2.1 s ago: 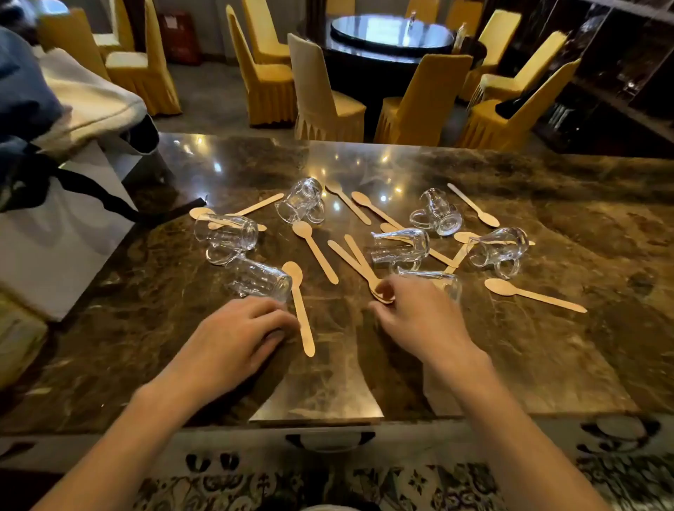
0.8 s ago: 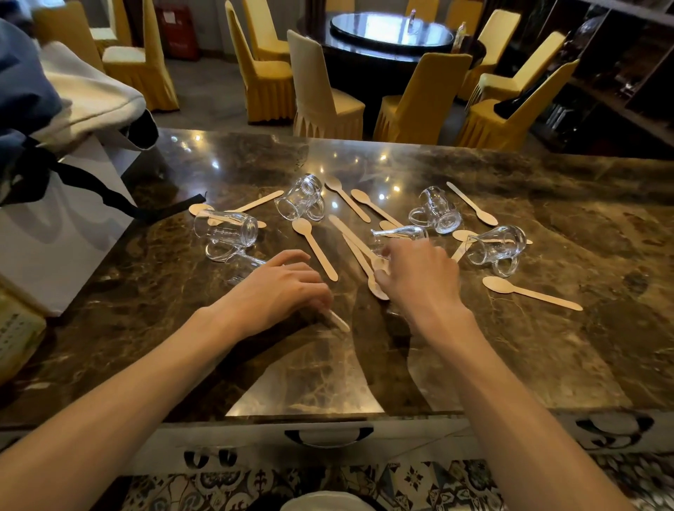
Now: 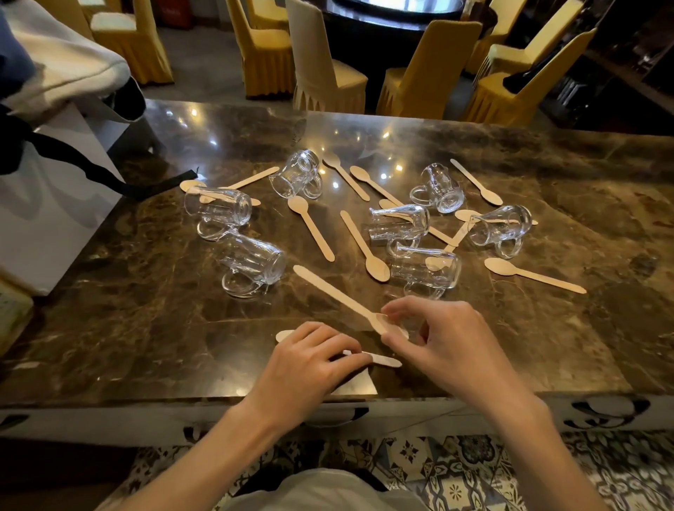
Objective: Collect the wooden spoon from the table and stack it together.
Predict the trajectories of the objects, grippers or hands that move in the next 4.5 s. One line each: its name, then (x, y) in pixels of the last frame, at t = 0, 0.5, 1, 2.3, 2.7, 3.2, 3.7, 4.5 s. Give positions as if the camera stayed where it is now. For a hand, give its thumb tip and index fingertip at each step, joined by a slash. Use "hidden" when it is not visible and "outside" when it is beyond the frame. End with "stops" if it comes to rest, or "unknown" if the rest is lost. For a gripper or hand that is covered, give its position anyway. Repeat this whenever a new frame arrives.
wooden spoon: (350, 302) (342, 334) (339, 343) stops
wooden spoon: (363, 245) (363, 245) (363, 245) (364, 228) (360, 238) (344, 316) (349, 339) (348, 349)
wooden spoon: (312, 228) (312, 228) (312, 228) (317, 234) (335, 228) (353, 238) (341, 315) (342, 346)
left hand: (350, 378)/(369, 361) (351, 371)/(365, 354) (309, 258)/(321, 243) (315, 219)/(327, 212) (315, 214)/(330, 205) (336, 247)/(340, 234) (319, 319)/(325, 310) (323, 349)/(330, 339)
right hand: (379, 334)/(377, 308) (375, 351)/(372, 326) (369, 290)/(377, 271) (370, 256)/(374, 247) (379, 289)/(381, 270) (373, 352)/(367, 321) (376, 369)/(372, 343) (381, 369)/(377, 348)

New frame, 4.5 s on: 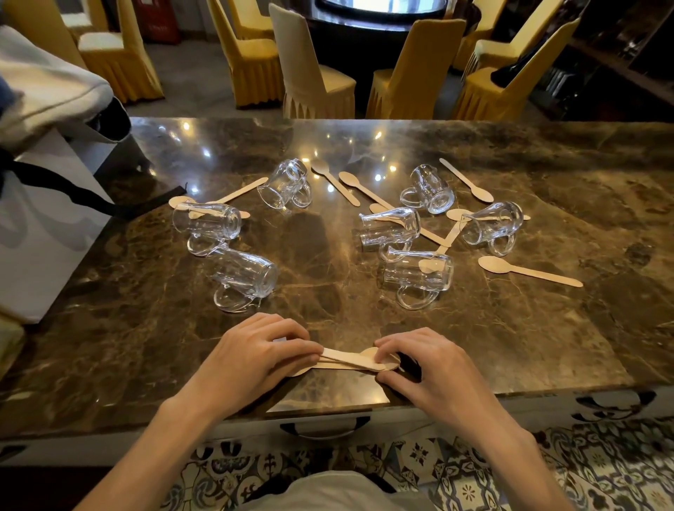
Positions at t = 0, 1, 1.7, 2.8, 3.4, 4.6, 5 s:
wooden spoon: (337, 356) (324, 345) (324, 345) (324, 345) hidden hidden hidden
wooden spoon: (231, 196) (231, 196) (234, 190) (269, 122) (309, 269) (328, 340) (321, 336)
wooden spoon: (368, 192) (368, 192) (367, 189) (337, 232) (325, 342) (333, 349) (333, 349)
left hand: (317, 361)/(324, 350) (242, 171)/(238, 168) (237, 191)/(236, 185) (272, 130)/(275, 110) (303, 278)/(318, 257) (337, 342)/(351, 331) (291, 235)/(303, 226)
right hand: (377, 377)/(372, 357) (378, 175)/(383, 170) (368, 193)/(373, 186) (341, 235)/(334, 227) (332, 343)/(322, 329) (503, 274)/(501, 263) (516, 269)/(511, 261)

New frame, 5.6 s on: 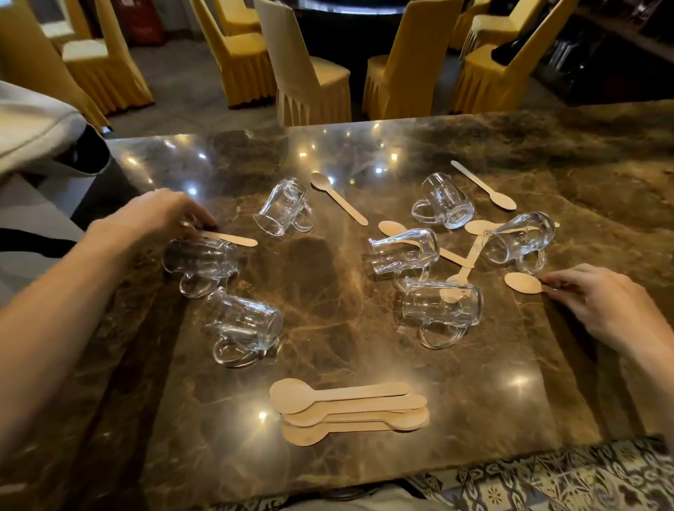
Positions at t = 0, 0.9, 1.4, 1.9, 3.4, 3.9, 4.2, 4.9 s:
wooden spoon: (558, 289) (437, 281) (346, 379) (353, 396) stops
wooden spoon: (211, 235) (212, 208) (271, 249) (347, 359) (348, 377) stops
wooden spoon: (339, 199) (339, 199) (339, 199) (339, 199) (339, 199) (342, 200) (342, 201) (357, 165)
wooden spoon: (484, 186) (484, 186) (484, 186) (484, 186) (484, 186) (485, 184) (487, 187) (457, 158)
left hand: (197, 238)/(217, 230) (197, 210)/(213, 200) (254, 246)/(266, 239) (330, 357)/(338, 357) (347, 205)/(360, 188) (345, 204)/(360, 197) (346, 206)/(354, 202) (365, 166)/(368, 157)
right hand: (548, 294)/(538, 281) (425, 292)/(413, 271) (342, 386)/(319, 361) (350, 422)/(333, 399) (488, 184)/(491, 176) (486, 187)/(494, 184) (487, 200)/(495, 193) (463, 181)/(468, 167)

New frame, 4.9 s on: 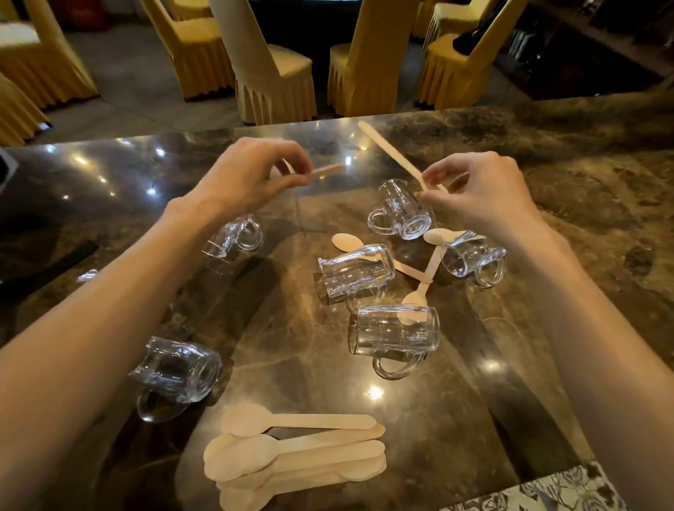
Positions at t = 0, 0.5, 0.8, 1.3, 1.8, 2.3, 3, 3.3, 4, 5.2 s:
wooden spoon: (300, 177) (271, 174) (271, 281) (282, 384) (303, 415) (299, 417) (287, 413) stops
wooden spoon: (409, 166) (316, 316) (284, 397) (283, 445) stops
wooden spoon: (382, 258) (382, 258) (382, 258) (382, 258) (382, 258) (382, 258) (385, 260) (383, 259) (460, 206) (264, 399)
wooden spoon: (465, 236) (465, 236) (465, 236) (465, 236) (465, 236) (465, 236) (465, 235) (463, 234) hidden (359, 344)
left hand: (307, 179)/(311, 168) (275, 182)/(279, 152) (279, 310)/(296, 274) (303, 388)/(312, 380) (324, 423)/(328, 417) (328, 430)/(334, 424) (415, 258)/(421, 241) (413, 258)/(422, 245) (469, 203)/(473, 191) (210, 400)/(201, 369)
right hand: (415, 193)/(420, 177) (347, 347)/(342, 326) (320, 434)/(309, 408) (316, 465)/(306, 441) (369, 437)/(358, 405) (473, 268)/(471, 259) (430, 236)/(435, 224) (427, 240)/(438, 230) (437, 218)/(444, 212) (402, 318)/(411, 296)

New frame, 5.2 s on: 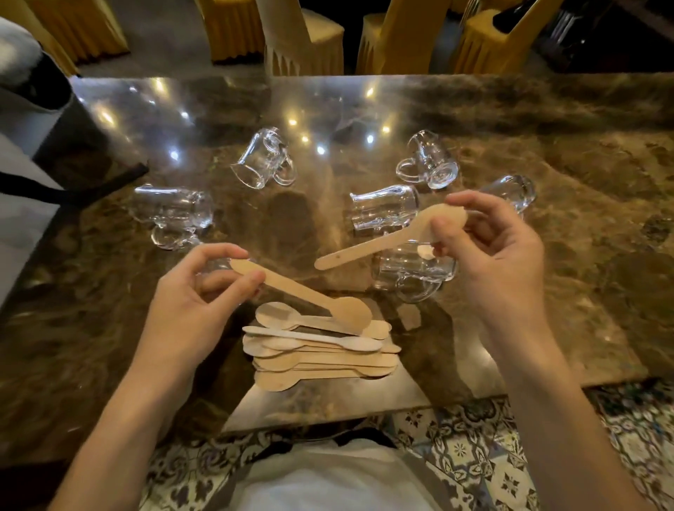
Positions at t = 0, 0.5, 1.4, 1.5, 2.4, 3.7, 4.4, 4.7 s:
wooden spoon: (300, 291) (308, 323) hidden hidden hidden hidden hidden hidden
wooden spoon: (392, 239) (336, 301) (311, 321) stops
wooden spoon: (428, 249) (428, 249) (428, 249) (428, 249) (438, 223) (436, 203) (393, 213) (328, 299)
left hand: (260, 277)/(253, 253) (273, 320)/(264, 308) (232, 341)/(235, 322) stops
right hand: (431, 222)/(441, 200) (384, 290)/(382, 271) (391, 272)/(387, 265) (437, 221)/(435, 218) (434, 235)/(425, 225) (433, 211)/(418, 205) (386, 224)/(370, 208) (320, 306)/(307, 288)

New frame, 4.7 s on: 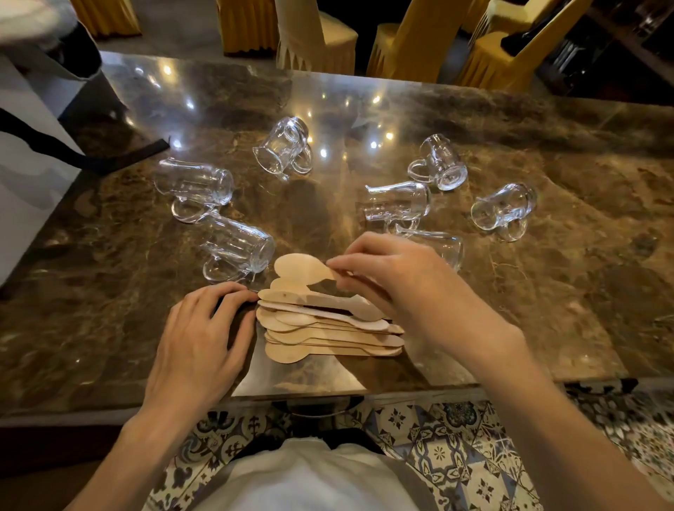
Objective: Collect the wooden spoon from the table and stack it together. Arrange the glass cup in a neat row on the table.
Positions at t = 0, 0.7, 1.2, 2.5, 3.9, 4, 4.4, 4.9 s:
wooden spoon: (345, 276) (333, 316) stops
small glass cup with handle: (237, 243) (237, 243) (237, 243) (239, 221) (347, 131) stops
small glass cup with handle: (432, 251) (432, 251) (432, 251) (428, 244) (381, 136) stops
left hand: (251, 314)/(251, 294) (250, 316)/(250, 296) (227, 279)/(237, 246) (266, 240)/(273, 181) (363, 127)/(362, 101) (363, 131)/(362, 104) (363, 130)/(366, 105) (322, 103)/(307, 93)
right hand: (340, 281)/(327, 264) (317, 318)/(310, 307) (430, 264)/(452, 221) (430, 263)/(438, 216) (368, 141)/(384, 107) (367, 141)/(384, 107) (369, 140)/(386, 106) (430, 103)/(443, 101)

